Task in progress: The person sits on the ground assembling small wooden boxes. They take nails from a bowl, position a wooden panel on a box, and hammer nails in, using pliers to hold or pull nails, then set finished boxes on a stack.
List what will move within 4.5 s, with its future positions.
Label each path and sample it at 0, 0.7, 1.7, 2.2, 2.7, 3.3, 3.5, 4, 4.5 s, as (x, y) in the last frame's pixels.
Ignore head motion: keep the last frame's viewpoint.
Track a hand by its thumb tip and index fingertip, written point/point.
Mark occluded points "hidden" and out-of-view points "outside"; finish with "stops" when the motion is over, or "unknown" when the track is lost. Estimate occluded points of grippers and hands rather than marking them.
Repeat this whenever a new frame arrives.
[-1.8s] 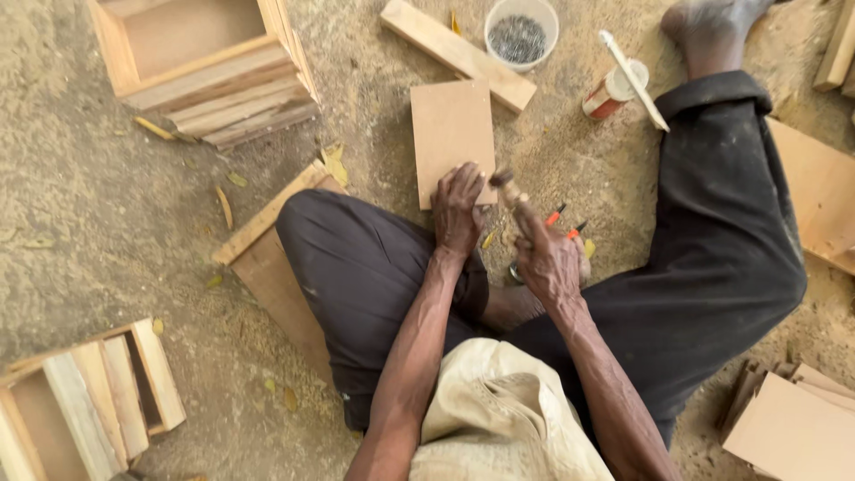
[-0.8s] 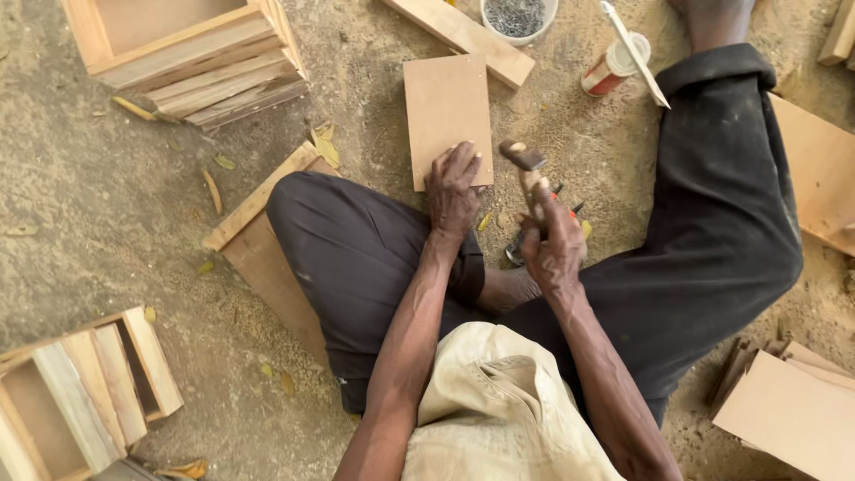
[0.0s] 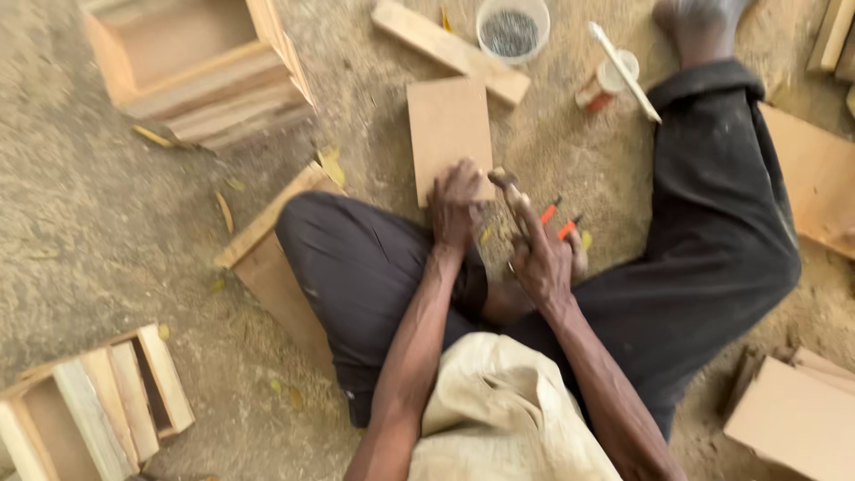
small hammer with wooden handle: (509, 192) (552, 193) (545, 186) (545, 186) (545, 186) (545, 186) (545, 186) (545, 188) (547, 198)
left hand: (482, 197)/(480, 171) (474, 157)/(450, 85) (495, 18)/(504, 38) (511, 20)/(527, 25) (513, 27)/(522, 30) (481, 77)/(480, 64) (466, 122)/(465, 113) (467, 143)/(466, 137) (480, 147)/(479, 142)
right hand: (525, 245)/(525, 210) (521, 226)/(562, 192) (504, 223)/(547, 189) (504, 220)/(548, 179) (504, 225)/(545, 184) (504, 221)/(545, 183) (505, 222)/(543, 187) (508, 219)/(552, 179) (534, 224)/(564, 203)

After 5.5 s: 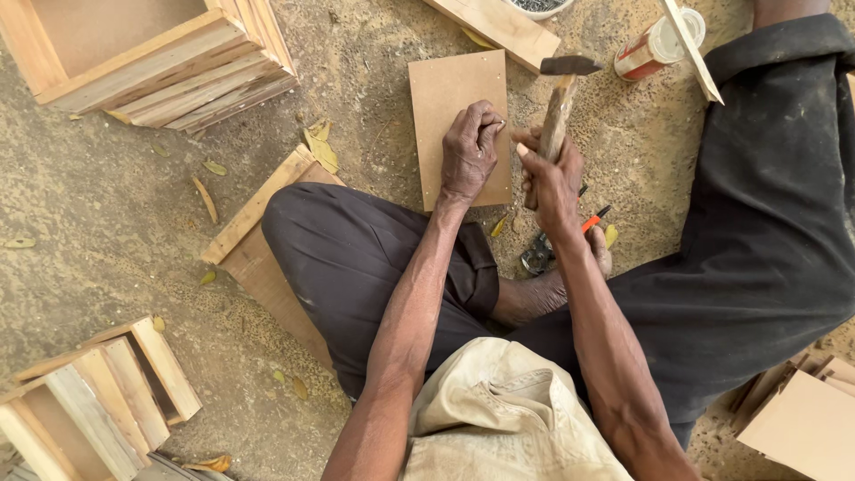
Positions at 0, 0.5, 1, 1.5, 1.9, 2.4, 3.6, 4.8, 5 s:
small hammer with wooden handle: (560, 102) (554, 135) (539, 143) (525, 146) (535, 140) (528, 139) (534, 136) (535, 145) (528, 142)
left hand: (499, 122)/(493, 104) (502, 122)/(495, 108) (502, 122)/(495, 108) (497, 126)/(492, 108) (503, 124)/(498, 115) (513, 158)/(489, 111) (512, 153)/(484, 103) (508, 157)/(482, 106) (504, 162)/(483, 110)
right hand: (527, 153)/(535, 140) (535, 192)/(570, 142) (529, 202)/(555, 151) (528, 202)/(539, 159) (531, 198)/(544, 155) (532, 197)/(541, 152) (539, 198)/(542, 159) (537, 201)/(543, 160) (534, 204)/(535, 162)

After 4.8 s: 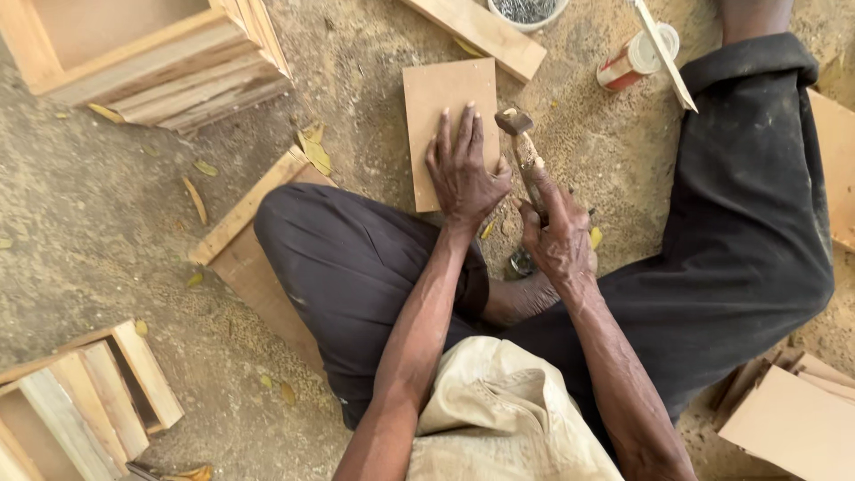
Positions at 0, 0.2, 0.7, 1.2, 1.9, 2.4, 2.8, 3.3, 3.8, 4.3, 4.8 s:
small hammer with wooden handle: (525, 148) (517, 146) (514, 147) (527, 152) (515, 147) (514, 149) (517, 138) (544, 166) (529, 185) (517, 176) (517, 176)
wooden box with brown panel on top: (453, 135) (454, 135) (451, 135) (451, 135) (452, 134) (453, 135) (450, 133) (453, 131) (453, 134) (421, 151) (429, 145)
left hand: (498, 162)/(473, 112) (494, 166)/(473, 116) (500, 155)/(473, 111) (497, 163)/(473, 115) (500, 157)/(476, 113) (512, 161)/(468, 109) (505, 158)/(462, 103) (423, 87)/(392, 51) (436, 92)/(409, 61) (350, 139)/(346, 142) (381, 129)/(379, 124)
right hand: (527, 203)/(532, 163) (524, 206)/(525, 166) (526, 206)/(527, 165) (526, 205)/(534, 162) (528, 208)/(529, 164) (529, 217)/(527, 172) (524, 200)/(526, 156) (551, 224)/(561, 172) (491, 230)/(525, 183) (480, 193)/(526, 146) (519, 198)/(550, 153)

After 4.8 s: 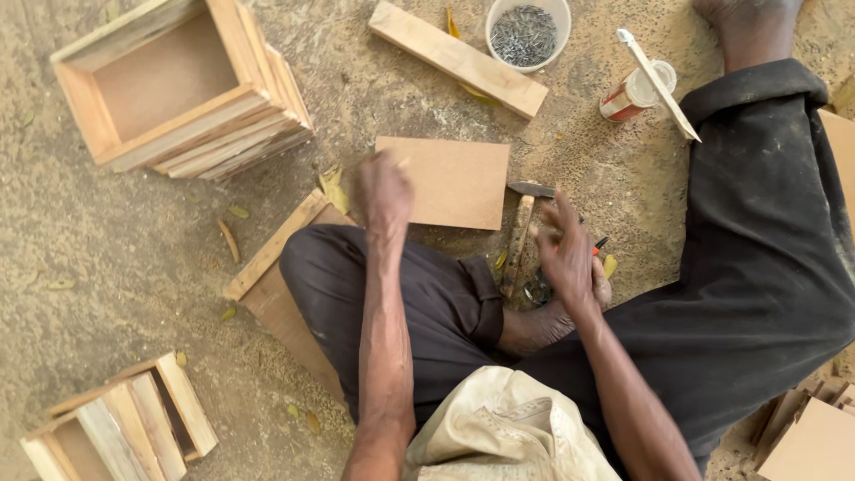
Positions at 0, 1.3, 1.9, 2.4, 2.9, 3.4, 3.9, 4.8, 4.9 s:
left hand: (395, 169)/(394, 165) (532, 25)/(543, 34) (542, 27)/(544, 26) (532, 17)/(536, 10) (549, 40)/(560, 33) (553, 17)/(559, 23) (532, 34)/(537, 45) (467, 171)/(465, 159) (452, 164)/(450, 154)
right hand: (531, 229)/(560, 185) (504, 247)/(525, 202) (506, 245)/(530, 199) (506, 244)/(529, 199) (504, 245)/(527, 201) (503, 244)/(528, 200) (504, 243)/(530, 199) stops

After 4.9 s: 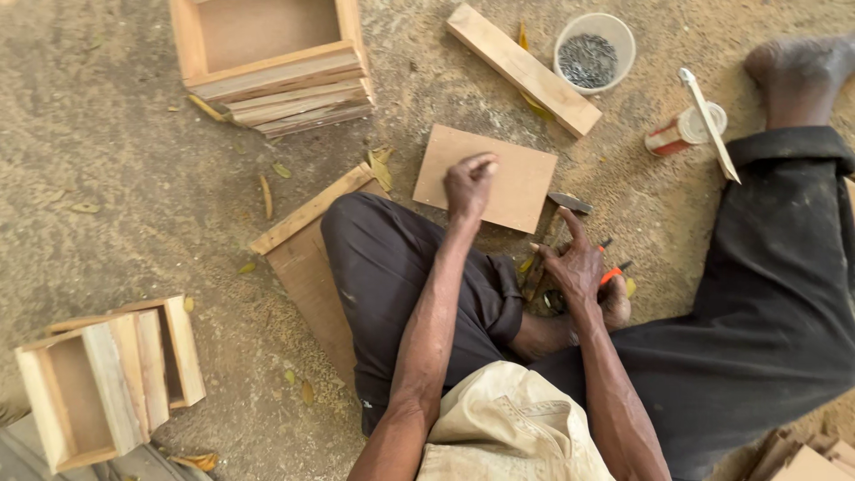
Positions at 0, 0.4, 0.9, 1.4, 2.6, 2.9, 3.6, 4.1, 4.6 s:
left hand: (493, 169)/(492, 159) (471, 160)/(476, 151) (473, 170)/(473, 163) (491, 165)/(493, 162) (426, 139)/(427, 130) (425, 148)/(428, 138) (499, 160)/(500, 156) (524, 167)/(526, 161) (540, 165)/(540, 154)
right hand: (533, 249)/(563, 210) (533, 249)/(563, 212) (532, 250)/(562, 213) (528, 245)/(560, 209) (533, 216)/(560, 185) (513, 197)/(554, 162) (528, 191)/(570, 156) (545, 216)/(588, 183) (543, 263)/(572, 232)

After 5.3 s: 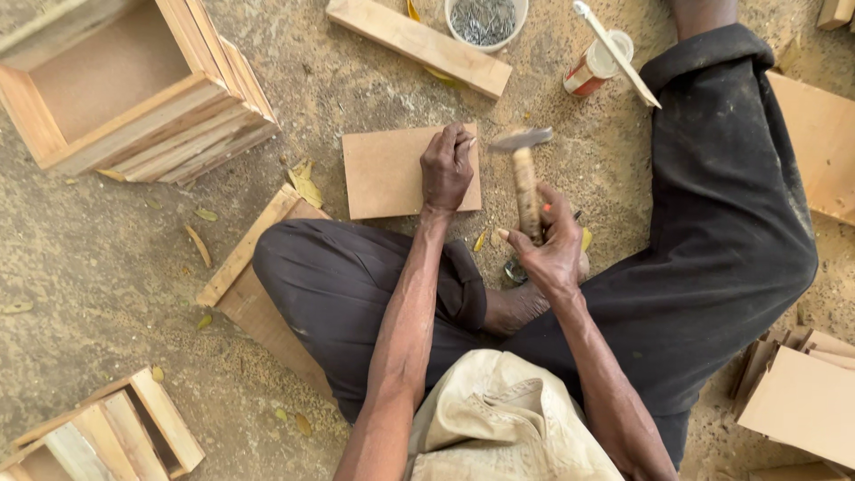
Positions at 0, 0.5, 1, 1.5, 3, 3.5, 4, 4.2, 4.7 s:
small hammer with wooden handle: (524, 168) (522, 160) (495, 157) (497, 152) (487, 159) stops
left hand: (469, 139)/(464, 124) (468, 139)/(463, 126) (467, 140)/(456, 120) (468, 141)/(460, 124) (478, 169)/(472, 129) stops
right hand: (509, 229)/(537, 187) (516, 221)/(545, 178) (504, 209)/(508, 170) (513, 201)/(516, 165) (517, 202)/(510, 171) (518, 199)/(514, 160) (521, 201)/(514, 167) (523, 197)/(522, 163) (521, 200)/(512, 162)

